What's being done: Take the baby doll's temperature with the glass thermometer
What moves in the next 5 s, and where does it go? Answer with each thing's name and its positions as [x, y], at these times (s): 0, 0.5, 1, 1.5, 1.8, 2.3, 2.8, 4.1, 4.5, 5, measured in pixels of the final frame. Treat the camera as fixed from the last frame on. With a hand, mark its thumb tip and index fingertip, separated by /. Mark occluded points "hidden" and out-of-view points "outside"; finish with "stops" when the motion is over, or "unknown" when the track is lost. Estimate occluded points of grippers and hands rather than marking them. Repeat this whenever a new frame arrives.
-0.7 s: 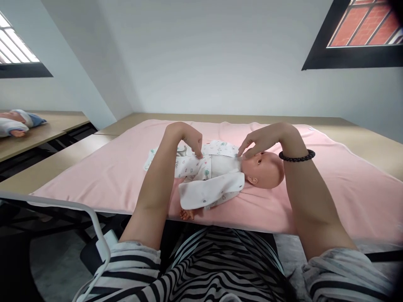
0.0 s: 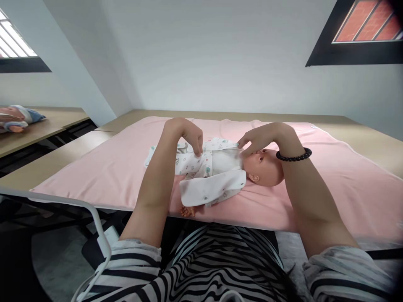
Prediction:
left hand: [200, 158]/[199, 153] [204, 141]/[205, 136] [196, 133]/[203, 128] [201, 138]/[207, 135] [203, 143]/[209, 138] [206, 145]/[210, 140] [208, 140]/[212, 136] [216, 70]/[224, 72] [205, 64]/[213, 95] [219, 79]/[219, 75]

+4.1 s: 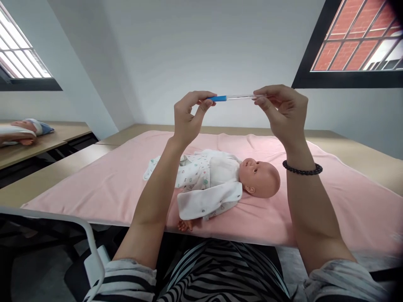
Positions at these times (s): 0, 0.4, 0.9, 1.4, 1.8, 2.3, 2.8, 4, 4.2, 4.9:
glass thermometer with blue end: [232, 97] [231, 103] [231, 103] [229, 105] [229, 103] [228, 110] [229, 107] [227, 113] stops
clear plastic thermometer case: [244, 97] [244, 103] [242, 102] [242, 106] [241, 103] [240, 110] [239, 107] [233, 113] stops
left hand: [212, 99]/[218, 98] [202, 95]/[209, 116] [214, 105]/[214, 101] [203, 87]/[199, 119] [219, 107]/[214, 104] [209, 92]/[200, 122] [216, 104]/[213, 106] [222, 115]/[222, 120] [222, 116]/[222, 122] [218, 115]/[218, 118]
right hand: [259, 99]/[255, 96] [266, 97]/[255, 118] [256, 105]/[256, 100] [269, 91]/[269, 126] [253, 105]/[253, 105] [258, 101]/[258, 128] [253, 110]/[254, 114] [239, 114]/[238, 120] [239, 117]/[238, 124] [243, 116]/[243, 121]

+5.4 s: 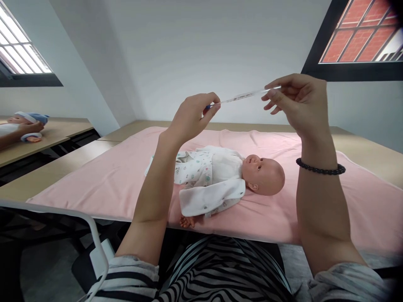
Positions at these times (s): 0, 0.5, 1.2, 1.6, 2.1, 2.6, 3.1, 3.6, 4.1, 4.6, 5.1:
glass thermometer with blue end: [227, 101] [228, 100] [229, 101] [228, 102] [231, 105] [232, 101] [232, 102] [229, 103] [227, 106] [235, 92] [235, 96]
clear plastic thermometer case: [256, 92] [266, 87] [262, 89] [281, 93] [260, 98] [281, 92] hidden hidden hidden [296, 97] [298, 110]
left hand: [220, 105]/[220, 110] [218, 106]/[221, 108] [223, 107]/[224, 113] [218, 108]/[221, 113] [221, 110]/[225, 113] [216, 108]/[226, 96] [218, 108]/[221, 102] [214, 108]/[215, 105] [215, 108]/[215, 104] [214, 99]/[214, 94] [213, 97]/[212, 92]
right hand: [266, 92]/[267, 90] [273, 88]/[276, 84] [268, 87]/[272, 86] [292, 78]/[297, 76] [250, 100]/[251, 108] [259, 95]/[262, 99] [255, 101]/[260, 106] [255, 105]/[260, 107] [249, 110]/[252, 113] [269, 95]/[275, 99] [270, 105]/[268, 106]

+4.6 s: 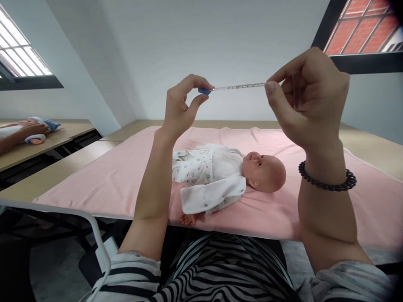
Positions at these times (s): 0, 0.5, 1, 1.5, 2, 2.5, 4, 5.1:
glass thermometer with blue end: [233, 87] [233, 91] [229, 95] [227, 96] [225, 100] [222, 105] [220, 103] [219, 101]
clear plastic thermometer case: [295, 91] [297, 104] hidden hidden hidden hidden hidden hidden
left hand: [212, 96]/[212, 90] [211, 94]/[210, 89] [214, 95]/[214, 90] [214, 96]/[214, 92] [215, 97]/[214, 93] [214, 97]/[217, 96] [217, 100]/[211, 94] [217, 100]/[211, 96]
right hand: [267, 89]/[274, 93] [268, 99]/[266, 100] [261, 100]/[254, 106] [254, 103]/[251, 113] [250, 111]/[244, 119] [241, 119]/[237, 124] [242, 117]/[236, 125] [234, 111]/[233, 115]

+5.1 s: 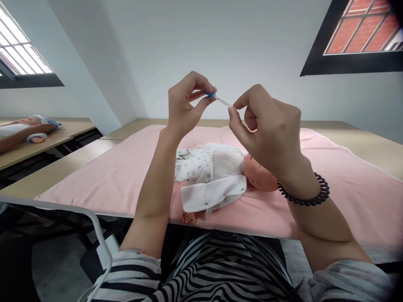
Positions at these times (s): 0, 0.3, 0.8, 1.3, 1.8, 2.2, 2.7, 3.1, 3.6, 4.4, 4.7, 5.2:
glass thermometer with blue end: [220, 100] [230, 96] [233, 96] [228, 99] [222, 102] [221, 103] [220, 100] [219, 97] [221, 99] [227, 96] [223, 96] [223, 94]
clear plastic thermometer case: hidden [270, 110] [270, 118] [260, 121] hidden hidden hidden hidden hidden [280, 111] [278, 76] [275, 75]
left hand: [218, 98]/[212, 94] [224, 101]/[219, 95] [223, 98]/[218, 91] [221, 97]/[219, 94] [215, 95]/[214, 92] [216, 96]/[218, 91] [214, 94]/[214, 90] [213, 93]/[213, 89] [212, 97]/[217, 94] [214, 105]/[221, 101] [214, 105]/[217, 101] [211, 104]/[215, 100]
right hand: [236, 109]/[235, 114] [248, 96]/[243, 100] [246, 103]/[240, 100] [242, 108]/[236, 108] [231, 111]/[227, 115] [230, 112]/[228, 117] [233, 111]/[229, 117] [233, 110]/[227, 114] [235, 108]/[228, 111] [280, 80]/[264, 84] [299, 62]/[305, 57] [298, 60]/[303, 57]

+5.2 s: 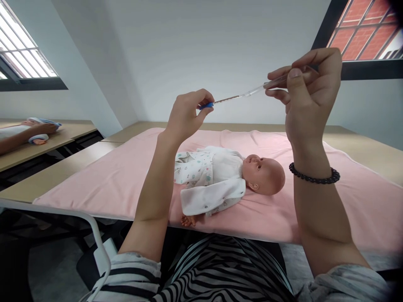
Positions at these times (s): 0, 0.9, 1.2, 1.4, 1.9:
clear plastic thermometer case: [272, 84] [250, 93] [246, 96] [243, 99] [247, 100]
left hand: [211, 109]/[215, 106] [218, 109]/[224, 103] [217, 107]/[222, 102] [220, 108]/[223, 105] [223, 109]/[225, 102]
right hand: [293, 71]/[297, 69] [255, 91]/[256, 90] [245, 95]/[247, 96] [242, 96]/[243, 98] [255, 100]/[254, 90]

